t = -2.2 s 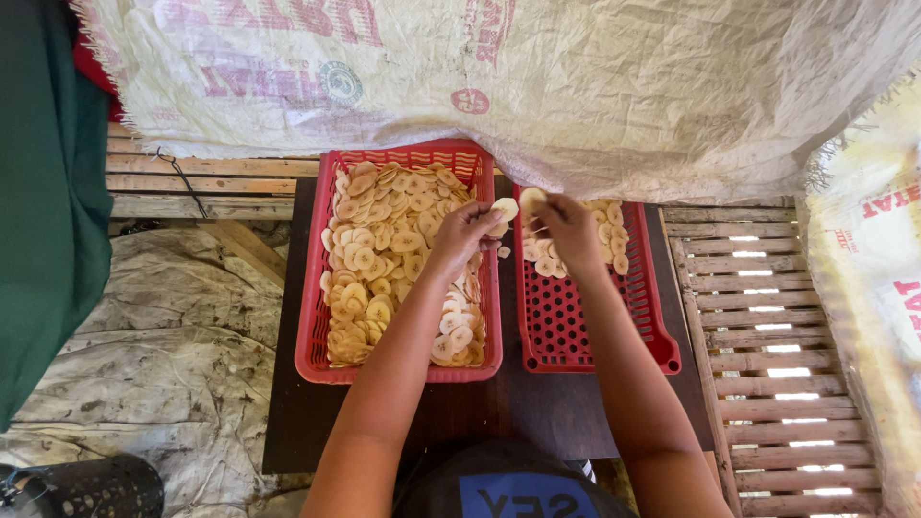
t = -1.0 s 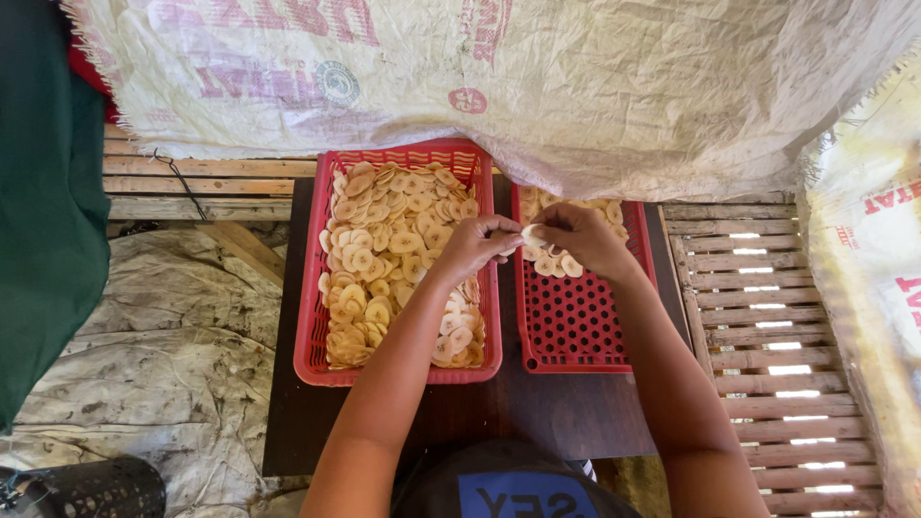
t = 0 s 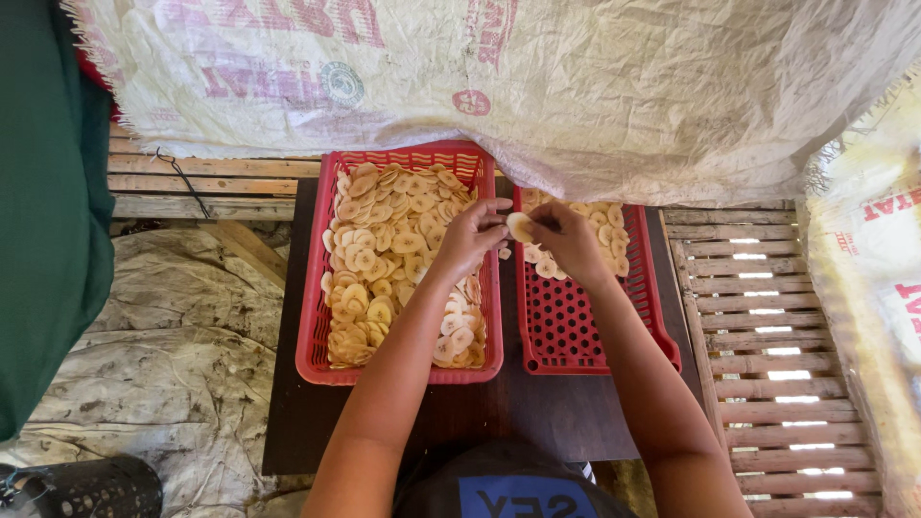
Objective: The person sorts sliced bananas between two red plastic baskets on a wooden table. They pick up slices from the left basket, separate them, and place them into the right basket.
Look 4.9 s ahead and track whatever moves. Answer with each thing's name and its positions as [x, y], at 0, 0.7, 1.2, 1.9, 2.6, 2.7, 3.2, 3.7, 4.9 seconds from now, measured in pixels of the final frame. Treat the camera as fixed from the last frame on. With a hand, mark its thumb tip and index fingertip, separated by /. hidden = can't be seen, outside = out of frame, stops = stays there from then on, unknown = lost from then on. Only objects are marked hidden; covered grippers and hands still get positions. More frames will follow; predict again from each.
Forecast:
left hand: [506, 227]/[509, 204] [454, 199]/[456, 186] [423, 187]/[418, 168] [411, 144]/[400, 135] [314, 157]/[320, 161] [314, 161]/[322, 165] [320, 187]/[336, 195] [321, 187]/[333, 197] [322, 194]/[332, 205]
right hand: [530, 225]/[530, 218] [534, 231]/[532, 228] [506, 187]/[502, 159] [509, 185]/[499, 170] [506, 197]/[492, 188] [505, 199]/[491, 188] [498, 195]/[489, 180] [484, 185]/[492, 184] [485, 159]/[497, 161]

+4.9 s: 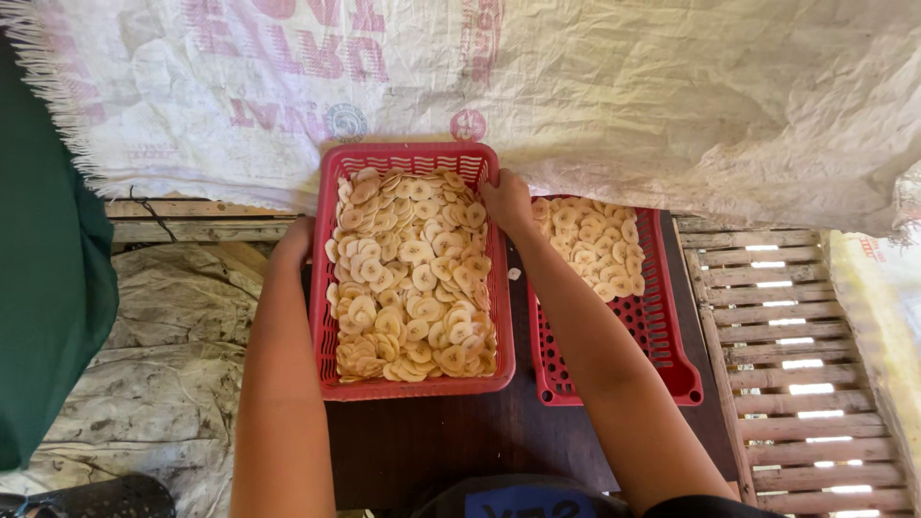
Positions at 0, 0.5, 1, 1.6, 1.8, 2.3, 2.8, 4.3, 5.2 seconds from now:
small red perforated basket: [609, 299] [609, 299] [588, 302] [613, 339] [617, 349] [588, 306] [563, 271] [570, 261] [570, 261]
left hand: [326, 218]/[336, 228] [299, 228]/[302, 241] [517, 210]/[532, 204] [524, 180]/[525, 178] [526, 199]/[527, 203] [508, 144]/[515, 158] [453, 177]/[455, 163] [488, 233]/[487, 223] [496, 235]/[494, 241]
right hand: [484, 181]/[496, 182] [484, 182]/[488, 158] [621, 223]/[642, 204] [631, 260]/[635, 237] [641, 269]/[636, 237] [636, 242]/[635, 223] [610, 212]/[620, 202] [501, 217]/[498, 216] [500, 232]/[499, 228]

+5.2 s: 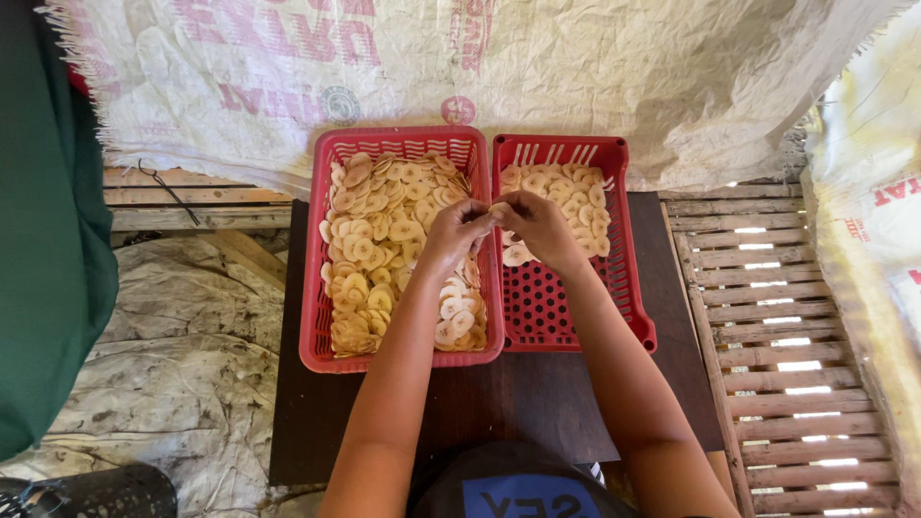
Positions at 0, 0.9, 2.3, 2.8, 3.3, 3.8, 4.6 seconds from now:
stuck-together banana slices: [501, 214] [501, 216] [527, 254] hidden hidden hidden hidden
small stack of banana slices: hidden hidden [481, 226] [511, 236] [507, 233] [517, 244] [486, 217]
left hand: [494, 216]/[492, 223] [484, 208]/[499, 204] [484, 238]/[483, 232] [523, 244]/[513, 229] [508, 229]/[516, 226] [526, 249]/[527, 249] [483, 210]/[490, 203]
right hand: [499, 213]/[497, 209] [517, 223]/[514, 216] [534, 253]/[526, 245] [529, 231]/[523, 232] [601, 252]/[599, 244] [525, 238]/[525, 225] [526, 259]/[524, 252]

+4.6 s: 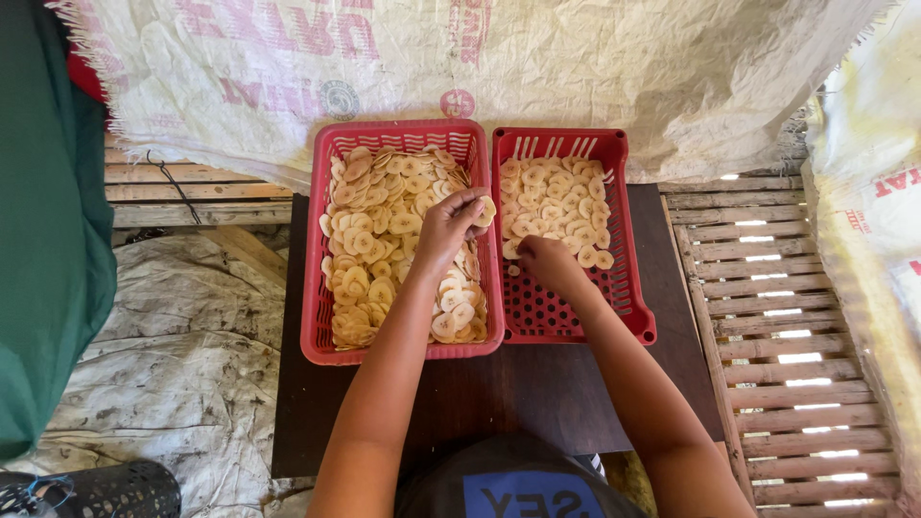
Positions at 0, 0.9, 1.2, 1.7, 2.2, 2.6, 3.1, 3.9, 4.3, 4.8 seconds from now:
small stack of banana slices: [484, 211] [500, 221] [510, 221] [507, 223] [514, 222] [514, 228] [514, 229] hidden hidden hidden
left hand: [480, 204]/[488, 197] [491, 225]/[501, 208] [495, 223]/[507, 210] [498, 215]/[507, 220] [509, 227]/[514, 223] [504, 227]/[512, 226] [504, 230]/[509, 226] [463, 249]/[465, 237] [473, 250]/[457, 249] [478, 267]/[477, 241]
right hand: [523, 253]/[522, 247] [539, 248]/[541, 245] [520, 226]/[520, 220] [515, 226]/[522, 219] [519, 230]/[525, 217] [584, 232]/[582, 226] [562, 231]/[558, 225] [564, 242]/[559, 241] [515, 248]/[509, 241] [516, 250]/[509, 241]

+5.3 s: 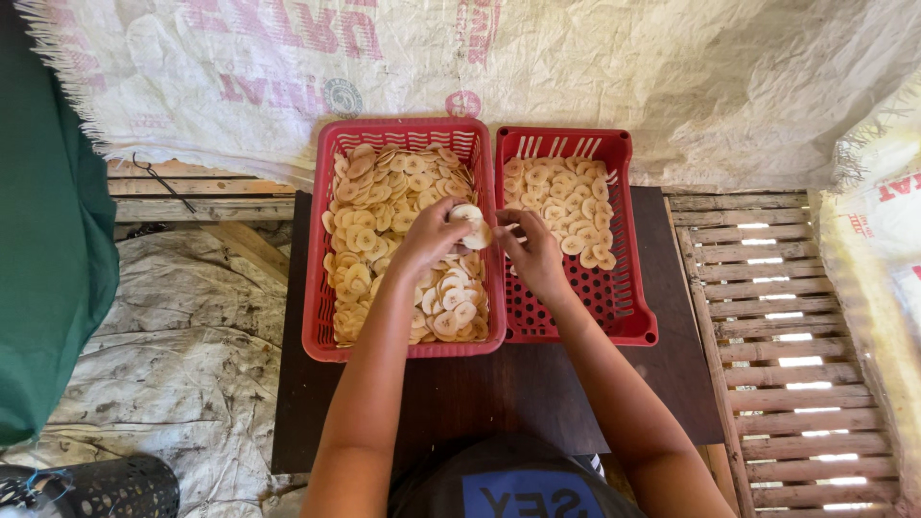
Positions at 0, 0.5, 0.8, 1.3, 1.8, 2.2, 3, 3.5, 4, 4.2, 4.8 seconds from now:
handful of banana slices: [469, 224] [484, 218] [486, 220] [474, 214] [479, 222] [479, 223] [477, 225] [475, 224] [482, 221] [477, 225] [501, 229]
banana slice: hidden [497, 227] [519, 214] [518, 255] [515, 262] [515, 262] [515, 262] [515, 262] hidden hidden hidden
banana slice: hidden hidden hidden hidden [492, 231] [491, 233] [514, 224] [534, 263] stops
left hand: [474, 227]/[470, 206] [492, 240]/[489, 197] [488, 237]/[488, 201] [469, 217]/[471, 200] [480, 217]/[481, 212] [483, 221]/[484, 211] [486, 227]/[486, 217] [481, 227]/[480, 216] [498, 228]/[500, 224] [484, 220]/[491, 219] [503, 231]/[511, 222]
right hand: [499, 229]/[499, 216] [503, 221]/[505, 220] [526, 212]/[527, 214] [523, 237]/[525, 234] [499, 231]/[507, 226] [497, 232]/[506, 224] [528, 225]/[519, 223] [540, 254]/[543, 249] [545, 230]/[542, 227] [576, 252]/[571, 247] [546, 230]/[544, 220]

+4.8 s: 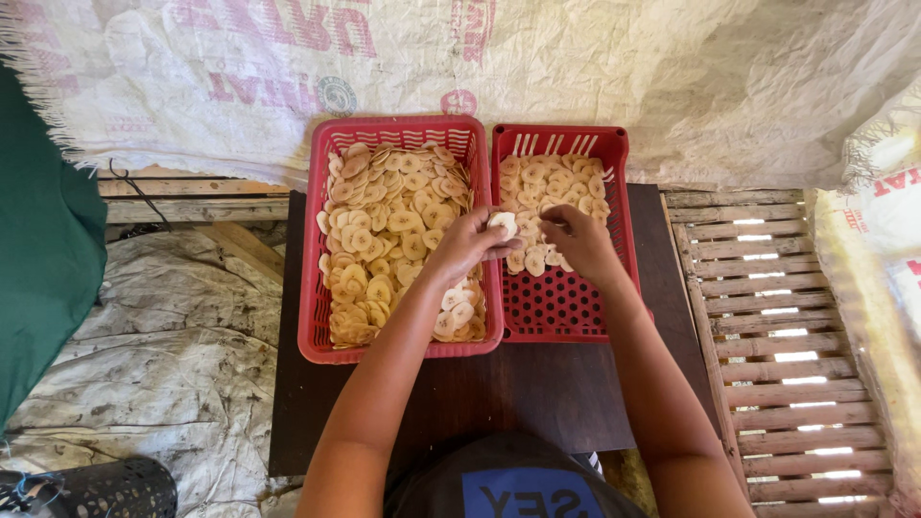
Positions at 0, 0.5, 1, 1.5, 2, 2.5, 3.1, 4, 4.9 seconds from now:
handful of banana slices: [501, 226] [505, 227] [491, 219] [501, 223] [501, 227] [501, 221] [488, 219] [499, 230] [527, 264]
left hand: [502, 227]/[511, 219] [497, 215]/[513, 213] [488, 213]/[501, 197] [494, 233]/[504, 199] [491, 215]/[514, 211] [484, 215]/[506, 211] [488, 220]/[499, 208] [492, 226]/[496, 217] [481, 242]/[483, 237]
right hand: [545, 226]/[544, 216] [521, 226]/[525, 221] [598, 260]/[594, 251] [547, 231]/[546, 224] [504, 229]/[508, 214] [515, 223]/[518, 216] [561, 248]/[558, 238] [526, 260]/[523, 259] [526, 263]/[528, 257]

